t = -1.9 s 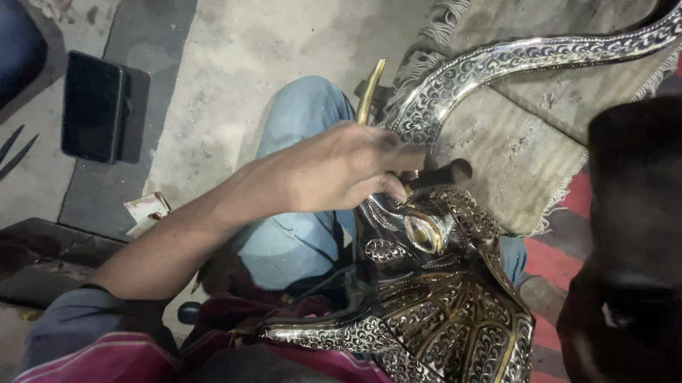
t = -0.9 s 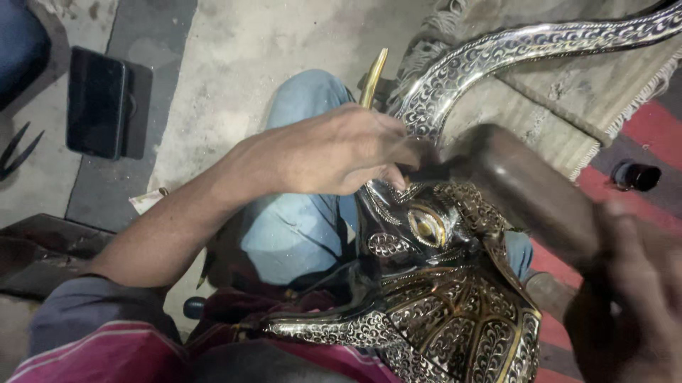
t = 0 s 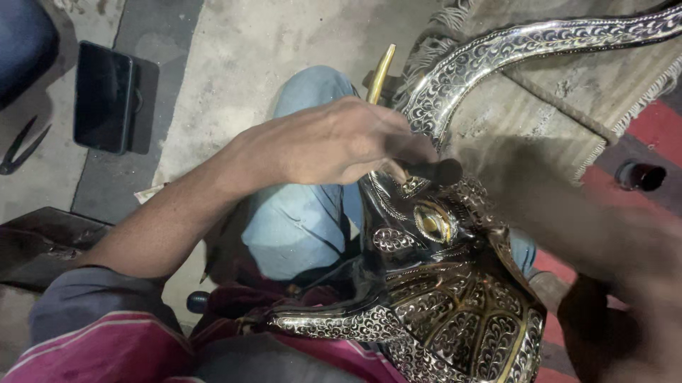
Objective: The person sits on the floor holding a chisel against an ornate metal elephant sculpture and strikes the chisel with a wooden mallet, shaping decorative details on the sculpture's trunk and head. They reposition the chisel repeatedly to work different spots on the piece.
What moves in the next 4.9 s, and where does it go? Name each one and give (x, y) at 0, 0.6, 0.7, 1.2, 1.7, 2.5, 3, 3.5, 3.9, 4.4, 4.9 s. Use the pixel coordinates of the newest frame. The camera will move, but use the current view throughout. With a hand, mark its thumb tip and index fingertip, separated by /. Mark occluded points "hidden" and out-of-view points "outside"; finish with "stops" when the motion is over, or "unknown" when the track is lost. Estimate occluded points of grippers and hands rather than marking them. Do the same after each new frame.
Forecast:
wooden mallet: (559, 213) (572, 170) (536, 180) (510, 181) (630, 162) (590, 117) (540, 98) (528, 91) (485, 99) (516, 72) (489, 74)
small metal chisel: (429, 170) (426, 157) (419, 150) (408, 147) (372, 87) (407, 116) (402, 119) (395, 117) (395, 117) (403, 110) (405, 102)
left hand: (381, 152)/(428, 150) (395, 159)/(420, 152) (394, 155)/(416, 150) (386, 144)/(429, 132) (385, 121)/(384, 101) (397, 142)/(399, 102) (396, 146)/(387, 115) (395, 145)/(377, 118) (397, 144)/(389, 108) (395, 141)/(385, 113) (395, 136)/(399, 105)
right hand: (603, 239)/(614, 184) (603, 227)/(612, 174) (604, 224)/(613, 173) (596, 234)/(609, 183) (557, 251)/(633, 192) (552, 214)/(643, 146) (585, 188)/(624, 85) (610, 187)/(628, 123) (597, 154)/(572, 107) (589, 169)/(609, 59) (601, 151)/(586, 98)

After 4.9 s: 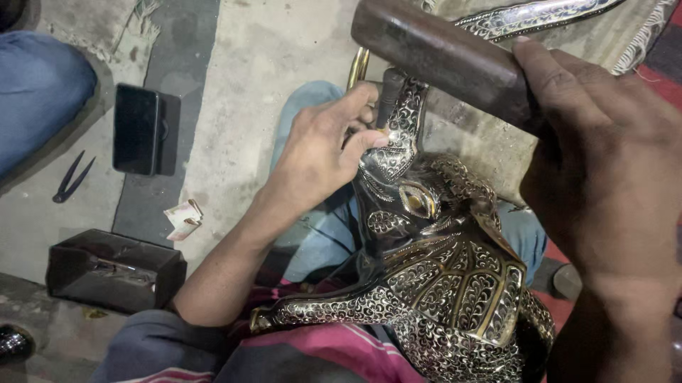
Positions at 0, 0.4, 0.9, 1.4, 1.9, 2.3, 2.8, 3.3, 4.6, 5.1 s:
wooden mallet: (453, 64) (488, 46) (498, 44) (447, 49) (440, 60) (490, 40) (476, 41) (442, 45) (414, 37) (498, 4)
small metal chisel: (388, 101) (389, 101) (388, 100) (386, 101) (386, 102) (384, 100) (384, 102) (384, 103) (377, 121) (379, 118)
left hand: (382, 133)/(383, 104) (381, 133)/(383, 100) (382, 135)/(385, 97) (382, 136)/(381, 95) (380, 139)/(382, 99) (383, 138)/(378, 100) (381, 140)/(375, 96) (381, 142)/(376, 96) (381, 156)/(370, 115) (381, 153)/(376, 116)
right hand: (568, 120)/(539, 72) (553, 121)/(536, 55) (566, 110)/(525, 51) (546, 124)/(521, 59) (547, 128)/(516, 65) (556, 105)/(530, 20) (529, 124)/(522, 42) (554, 121)/(530, 58) (535, 138)/(514, 50) (509, 75)/outside

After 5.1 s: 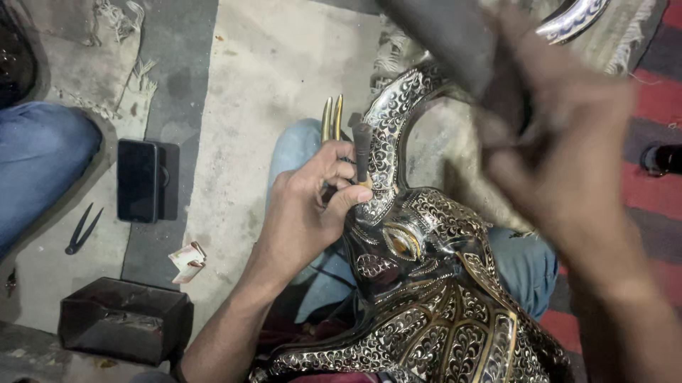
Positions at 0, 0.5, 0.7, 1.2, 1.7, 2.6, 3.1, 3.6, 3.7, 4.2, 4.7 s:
wooden mallet: (458, 45) (373, 64) (436, 44) (390, 92) (402, 100) (395, 102) (399, 42) (386, 95) (392, 117) (388, 114) (392, 100)
small metal chisel: (362, 155) (359, 155) (360, 155) (359, 154) (354, 165) stops
left hand: (368, 190)/(360, 154) (368, 186)/(356, 151) (369, 189)/(359, 155) (369, 185)/(361, 159) (367, 193)/(357, 158) (366, 197)/(357, 168) (365, 201)/(353, 170) (362, 196)/(355, 168) (363, 195)/(359, 169) stops
right hand: (481, 110)/(466, 7) (487, 146)/(489, 112) (499, 133)/(485, 85) (484, 143)/(448, 87) (534, 154)/(488, 98) (529, 163)/(479, 95) (494, 135)/(464, 27) (512, 158)/(456, 71) (503, 138)/(450, 101) (530, 166)/(474, 101) (512, 172)/(473, 99)

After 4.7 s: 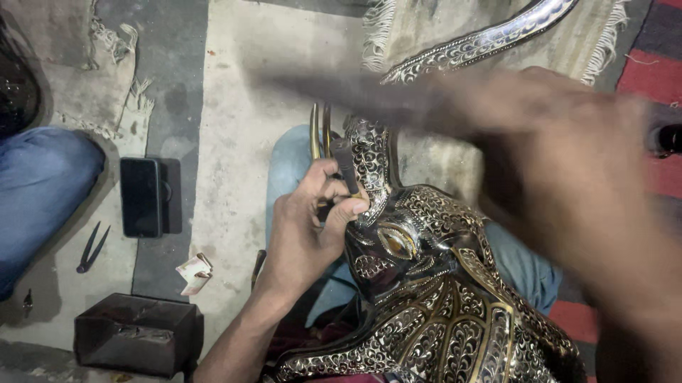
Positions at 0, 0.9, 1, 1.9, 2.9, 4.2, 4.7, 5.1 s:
wooden mallet: (378, 101) (418, 39) (376, 75) (378, 60) (384, 129) (393, 124) (425, 113) (424, 103)
small metal chisel: (347, 170) (350, 176) (349, 177) (351, 176) (357, 180) (381, 166) (384, 157) (384, 151)
left hand: (360, 198)/(351, 176) (365, 201)/(359, 188) (363, 202)/(356, 187) (365, 203)/(360, 187) (367, 205)/(360, 190) (383, 180)/(379, 150) (390, 177)/(377, 159) (391, 176)/(378, 159)
right hand: (504, 164)/(457, 94) (477, 118)/outside (490, 138)/(436, 0) (519, 144)/(481, 49) (520, 178)/(446, 117) (523, 122)/(514, 115) (517, 135)/(511, 81) (532, 105)/(522, 85)

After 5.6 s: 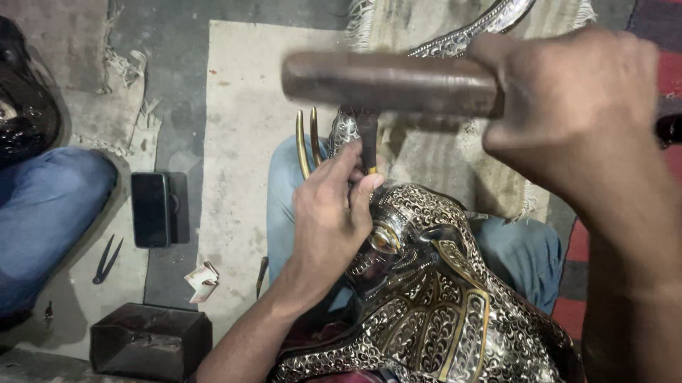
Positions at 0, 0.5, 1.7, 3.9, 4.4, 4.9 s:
wooden mallet: (400, 85) (384, 72) (355, 81) hidden (352, 65) (366, 83)
small metal chisel: (369, 146) (355, 146) (359, 138) (361, 138) (355, 142) (358, 143)
left hand: (381, 174)/(366, 143) (371, 172)/(351, 131) (379, 167)/(364, 131) (374, 172)/(365, 153) (371, 175)/(362, 158) (374, 177)/(365, 160)
right hand: (519, 99)/(493, 93) (501, 90)/(462, 52) (430, 88)/(431, 60) unknown

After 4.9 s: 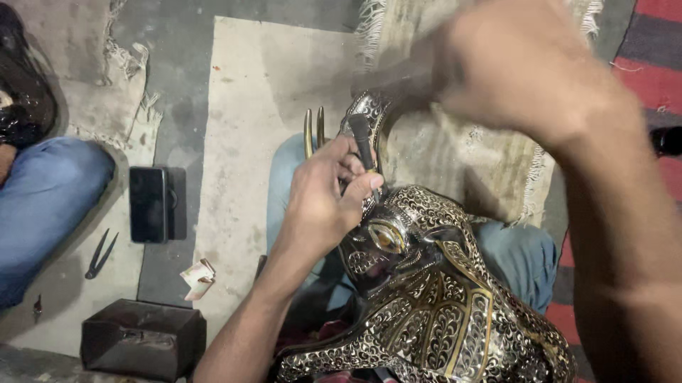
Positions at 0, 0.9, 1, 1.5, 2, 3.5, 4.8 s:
wooden mallet: (373, 85) (353, 69) (352, 66) (355, 62) (360, 74) (364, 105) (357, 115)
small metal chisel: (362, 144) (360, 146) (358, 147) (360, 147) (357, 151) (356, 164) (357, 170)
left hand: (378, 178)/(369, 161) (375, 179)/(369, 154) (375, 179)/(370, 157) (377, 180)/(371, 158) (373, 185)/(371, 161) (371, 196)/(369, 175) (367, 198)/(363, 198)
right hand: (441, 69)/(452, 44) (428, 95)/(420, 57) (447, 88)/(416, 54) (428, 96)/(411, 59) (438, 91)/(405, 51) (452, 103)/(412, 72) (471, 115)/(414, 92)

